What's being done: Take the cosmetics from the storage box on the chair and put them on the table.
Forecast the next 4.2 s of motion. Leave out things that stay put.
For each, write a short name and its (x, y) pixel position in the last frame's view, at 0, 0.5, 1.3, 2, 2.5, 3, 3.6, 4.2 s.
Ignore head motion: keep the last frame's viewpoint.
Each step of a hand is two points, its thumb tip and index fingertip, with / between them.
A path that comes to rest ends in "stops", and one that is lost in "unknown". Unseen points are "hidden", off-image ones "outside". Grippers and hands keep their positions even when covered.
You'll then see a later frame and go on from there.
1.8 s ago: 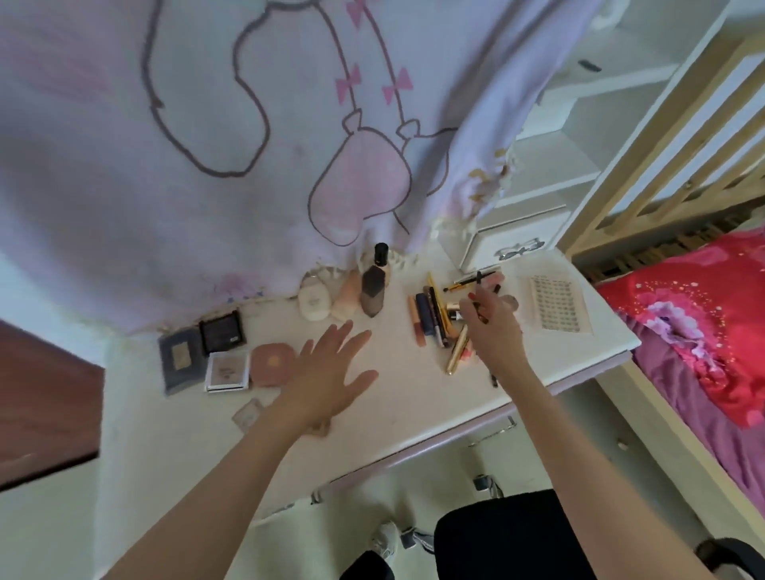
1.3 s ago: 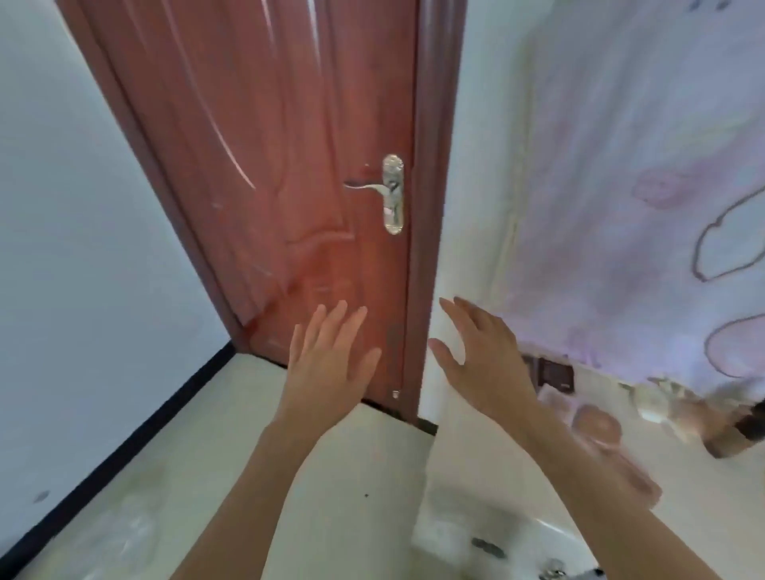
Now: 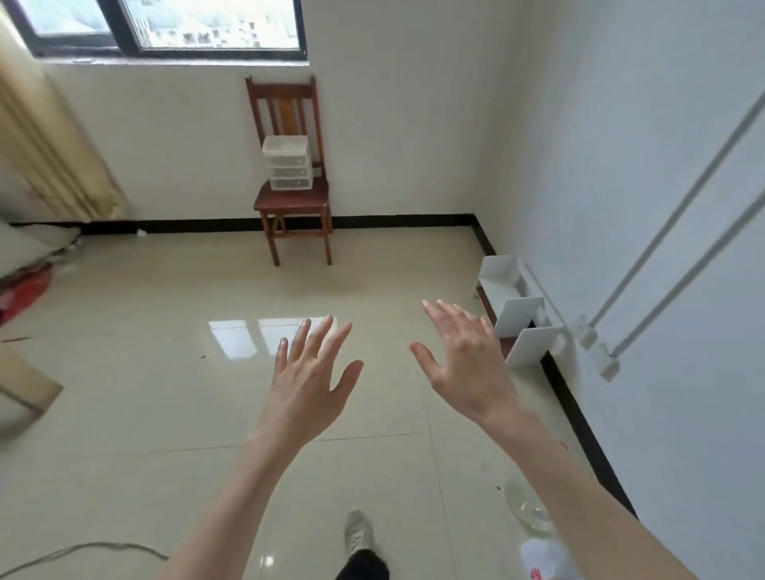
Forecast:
clear plastic organizer drawer: (292, 184) (292, 184) (292, 184) (292, 184) (292, 184) (289, 178) (285, 173) (278, 151)
left hand: (357, 360)/(347, 318) (287, 210)/(279, 190) (263, 129)/(255, 119) (260, 132)/(257, 128) (275, 158)/(276, 166) (275, 169)/(284, 174) (273, 178)/(282, 186) (275, 169)/(276, 169)
right hand: (411, 342)/(424, 297) (323, 192)/(331, 169) (283, 120)/(286, 107) (276, 122)/(280, 115) (290, 147)/(290, 140) (293, 155)/(294, 148) (293, 154)/(293, 147) (289, 168)/(289, 167)

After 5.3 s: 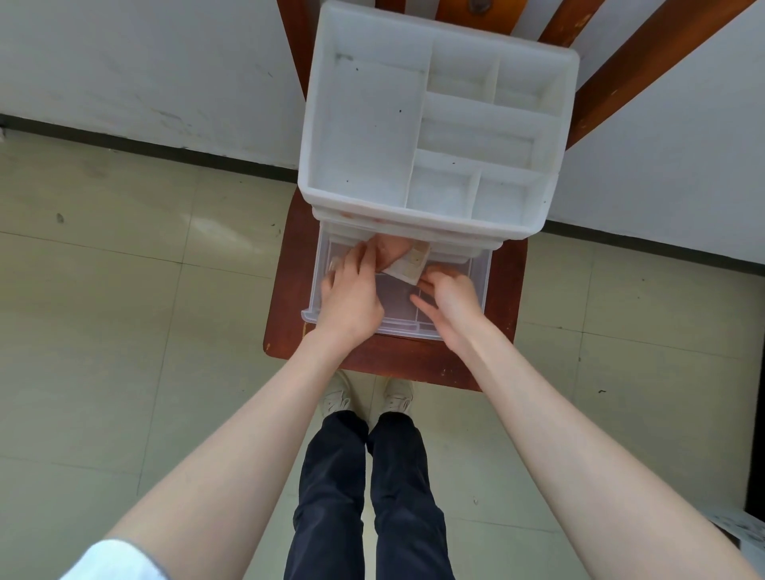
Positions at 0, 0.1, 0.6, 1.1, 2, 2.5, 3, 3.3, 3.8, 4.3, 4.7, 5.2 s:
clear plastic organizer drawer: (398, 299) (398, 299) (398, 299) (398, 299) (415, 300) (428, 261) (458, 333) (458, 333) hidden hidden hidden hidden
brown square palette with script lettering: (335, 268) (335, 268) (339, 271) (325, 285) (298, 311) (304, 235) (359, 304) hidden hidden hidden hidden hidden
small pink blush compact: (391, 250) (400, 253) (407, 259) (428, 278) (529, 327) (546, 270) (657, 354) hidden hidden hidden hidden hidden
clear nine-pan eyeshadow palette: (409, 264) (408, 268) (407, 270) (421, 291) (502, 320) (513, 265) (570, 326) outside hidden hidden hidden hidden
left hand: (368, 288)/(370, 237) (367, 296)/(381, 247) (368, 279)/(384, 245) (345, 289)/(370, 261) (289, 316)/(295, 301) (299, 255)/(319, 229) (330, 297)/(341, 283) (730, 407)/(698, 400) unknown
right hand: (425, 274)/(422, 264) (424, 271)/(420, 266) (420, 266)/(419, 271) (432, 285)/(436, 288) (509, 334)/(484, 331) (512, 274)/(500, 255) (587, 341)/(573, 326) outside unknown

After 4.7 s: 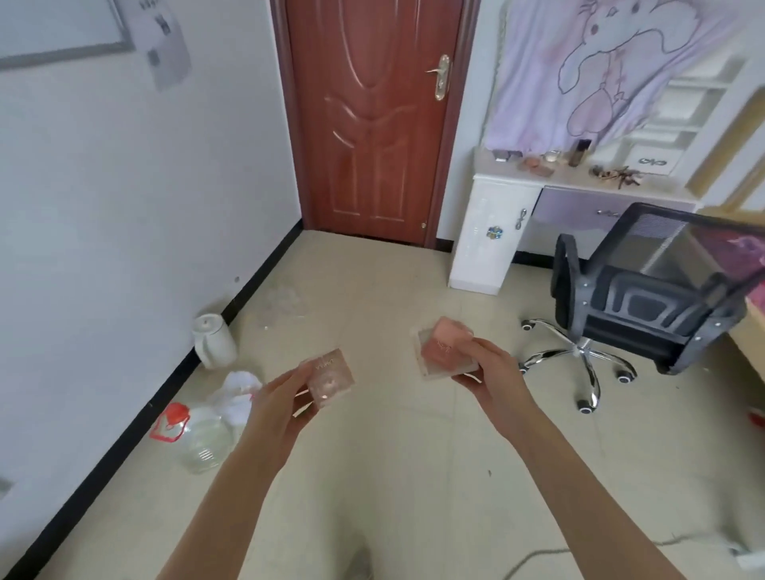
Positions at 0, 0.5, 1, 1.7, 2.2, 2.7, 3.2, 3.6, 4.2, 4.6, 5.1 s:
brown square palette with script lettering: (327, 377) (442, 215) (506, 145) (518, 125) (526, 138) (503, 161) (498, 164) (499, 161) (507, 150) (507, 150) hidden
small pink blush compact: (447, 343) (499, 233) (547, 170) (549, 143) (551, 152) (523, 167) (516, 167) (505, 162) stops
clear nine-pan eyeshadow palette: (440, 354) (495, 246) (542, 180) (545, 151) (547, 160) (519, 176) (513, 173) stops
left hand: (317, 364)/(326, 367) (429, 225)/(435, 225) (490, 160)/(498, 159) (510, 134)/(513, 137) (519, 146)/(517, 147) (495, 163)/(493, 166) (500, 170)/(490, 167) (500, 166)/(491, 164) (510, 147)/(506, 143) (575, 113)/(573, 113) (616, 117)/(613, 110)
right hand: (452, 340)/(449, 346) (505, 230)/(500, 235) (552, 166)/(548, 170) (552, 139)/(549, 143) (554, 149)/(552, 152) (528, 164)/(524, 167) (521, 163)/(519, 165) (510, 158)/(506, 161) (531, 141)/(531, 143) (589, 120)/(593, 116) (623, 119)/(624, 114)

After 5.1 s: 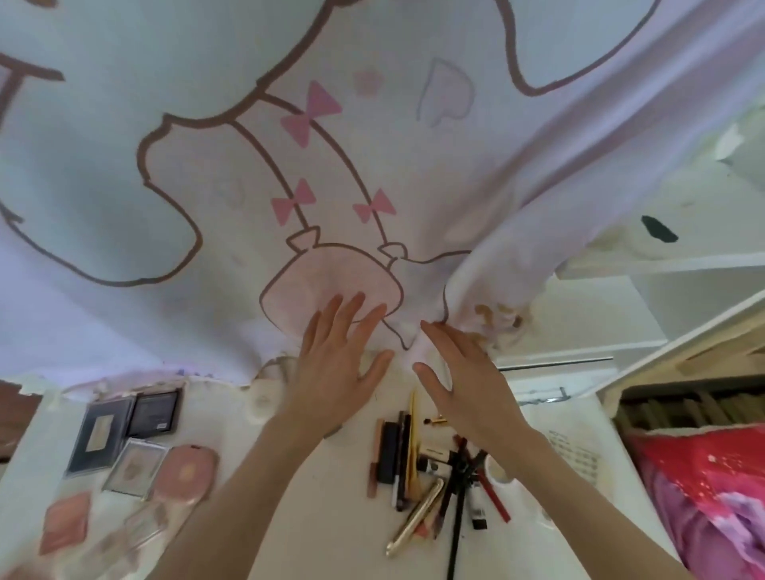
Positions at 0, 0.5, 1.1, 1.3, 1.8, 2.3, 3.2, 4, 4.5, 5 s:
clear false eyelash case: (574, 462) (574, 462) (574, 462) (574, 462) (577, 491) (603, 487) (630, 491) (630, 509) (623, 521) (587, 496)
left hand: (388, 351)/(380, 302) (389, 403)/(381, 357) (503, 562)/(509, 516) (521, 555)/(526, 512) (571, 539)/(556, 497) (643, 565)/(575, 476) (652, 542)/(665, 495) (658, 548)/(673, 521) (612, 488)/(633, 482) (587, 419)/(590, 416)
right hand: (413, 362)/(419, 317) (413, 400)/(415, 358) (547, 509)/(556, 472) (539, 521)/(557, 478) (623, 514)/(627, 486) (634, 509)/(631, 502) (671, 520)/(627, 463) (662, 538)/(635, 441) (662, 542)/(631, 483) (618, 504)/(632, 475)

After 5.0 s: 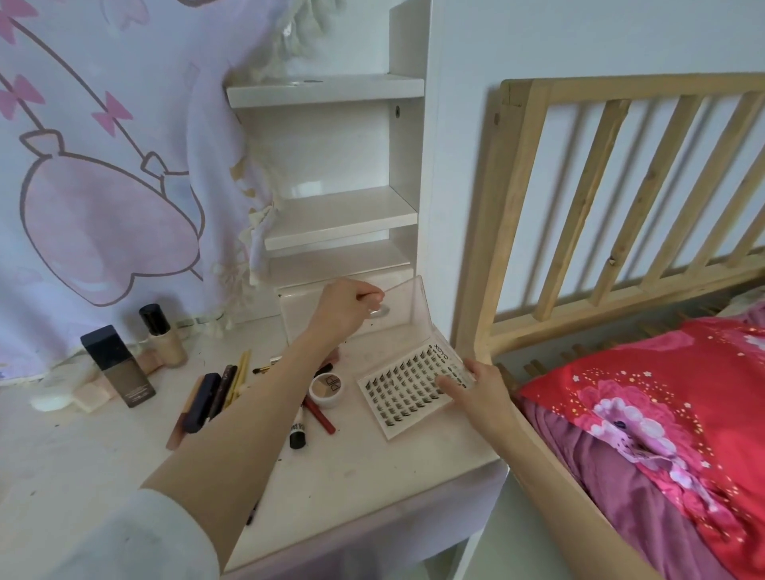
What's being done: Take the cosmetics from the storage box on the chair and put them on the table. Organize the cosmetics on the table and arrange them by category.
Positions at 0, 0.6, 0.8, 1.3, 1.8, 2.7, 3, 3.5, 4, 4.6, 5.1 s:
clear false eyelash case: (410, 384) (397, 384) (396, 382) (387, 384) (387, 384) hidden hidden hidden hidden hidden hidden
left hand: (377, 296)/(384, 297) (379, 291)/(379, 287) (375, 302)/(373, 289) (361, 335)/(356, 290) (71, 414)/(70, 363) outside outside outside outside outside outside
right hand: (434, 377)/(454, 360) (405, 407)/(435, 360) (404, 405)/(435, 358) (387, 375)/(407, 334) (115, 406)/(129, 347) outside outside outside outside outside outside

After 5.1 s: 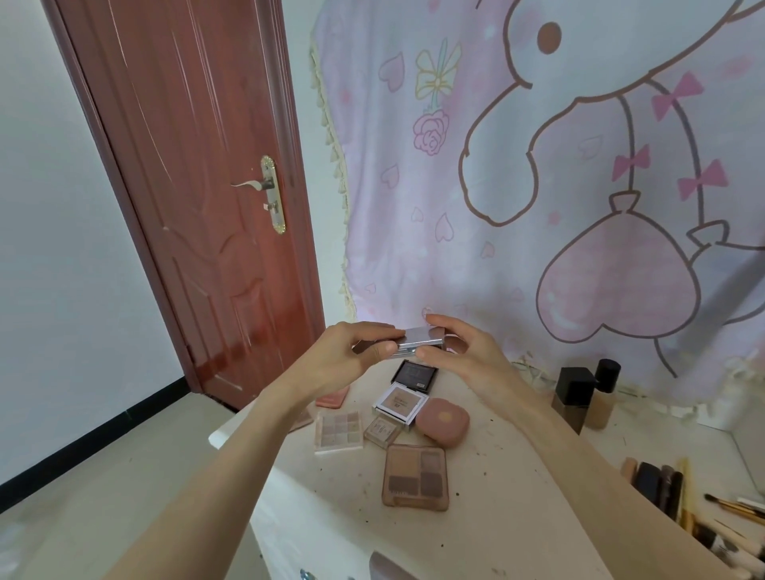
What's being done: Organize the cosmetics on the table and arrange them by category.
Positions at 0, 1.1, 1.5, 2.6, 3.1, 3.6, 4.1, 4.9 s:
grey rectangular mirrored powder compact: (406, 341) (368, 336) stops
small black square compact: (415, 375) (415, 375) (415, 375) (415, 375) (410, 371) (426, 373) (437, 330) (489, 351)
left hand: (399, 342)/(412, 332) (363, 315)/(359, 328) (371, 348)/(340, 323) (378, 358)/(339, 327) (390, 371)/(380, 348) (403, 403)/(399, 377) (438, 342)/(428, 324) (487, 349)/(498, 345)
right hand: (416, 350)/(421, 317) (378, 327)/(374, 336) (380, 326)/(374, 330) (390, 322)/(386, 325) (408, 373)/(406, 363) (425, 388)/(428, 370) (432, 332)/(426, 326) (487, 337)/(484, 342)

